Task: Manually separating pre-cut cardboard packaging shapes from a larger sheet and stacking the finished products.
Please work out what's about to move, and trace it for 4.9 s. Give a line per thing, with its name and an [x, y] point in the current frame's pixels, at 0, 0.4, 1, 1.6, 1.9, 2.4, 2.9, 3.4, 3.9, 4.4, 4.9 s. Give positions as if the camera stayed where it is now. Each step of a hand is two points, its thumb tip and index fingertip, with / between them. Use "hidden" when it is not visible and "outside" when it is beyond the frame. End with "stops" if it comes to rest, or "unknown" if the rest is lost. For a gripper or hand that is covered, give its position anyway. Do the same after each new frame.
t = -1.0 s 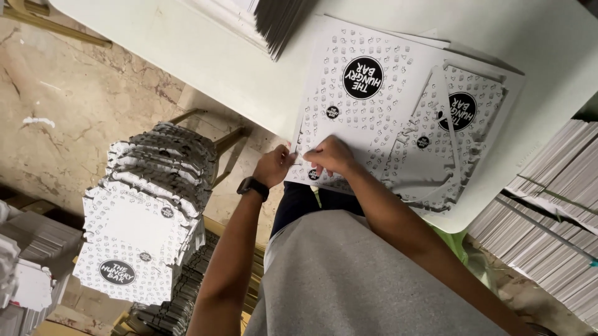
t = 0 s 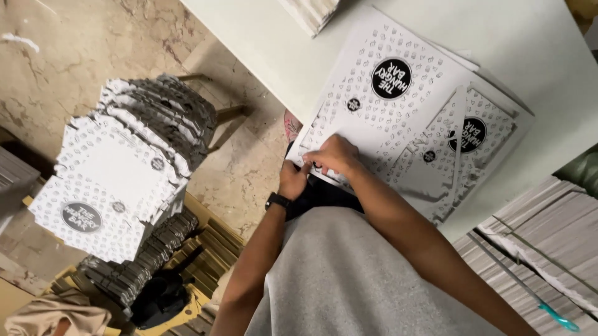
printed die-cut cardboard sheets: [411, 126] [408, 126] [412, 127] [419, 123] [426, 124] [419, 123] [423, 126] [431, 119] [431, 122] [430, 128] [446, 131]
left hand: [306, 162]/[299, 166] [308, 165]/[301, 168] [301, 160]/[298, 166] [311, 148]/[297, 157] [328, 101]/[316, 98] [353, 60]/[347, 54] [376, 53]/[357, 57] [387, 53]/[363, 69] [381, 45]/[370, 60] [366, 65]/[355, 93] [429, 85]/[420, 85]
right hand: [302, 158]/[318, 166] [305, 156]/[317, 165] [301, 161]/[318, 168] [318, 155]/[315, 157] [324, 168]/[321, 169] [415, 110]/[438, 110] [371, 61]/[368, 77] [377, 58]/[375, 71] [352, 106]/[353, 126] [352, 108]/[354, 121] [375, 109]/[378, 108]

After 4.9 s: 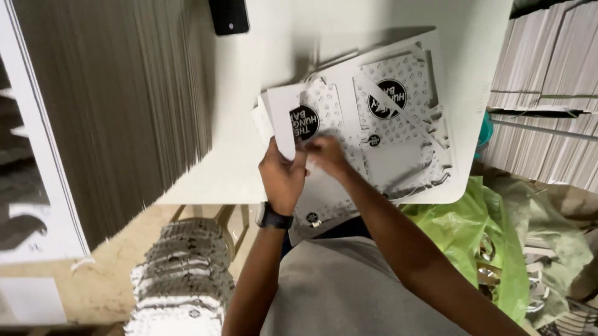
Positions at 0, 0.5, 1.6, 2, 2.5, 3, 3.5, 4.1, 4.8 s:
printed die-cut cardboard sheets: [360, 138] [360, 142] [360, 140] [355, 140] [345, 142] [351, 150] [355, 153] [352, 148] [364, 159]
white cardboard offcut frame: hidden hidden [372, 135] [404, 136] [347, 143] [354, 152] [358, 154] [355, 150] [365, 163]
left hand: [302, 143]/[296, 149] [283, 146]/[238, 126] [363, 163]/[339, 113] [359, 168]/[349, 126] [352, 209]/[343, 159] [345, 211]/[345, 166] [344, 215]/[347, 166] [337, 204]/[338, 160] [349, 155]/[370, 119]
right hand: [302, 153]/[306, 146] [344, 99]/[350, 101] [444, 135]/[424, 164] [409, 156]/[412, 152] [373, 203]/[361, 208] [378, 209]/[358, 225] [372, 210]/[361, 225] [361, 203]/[361, 220] [366, 240]/[375, 221]

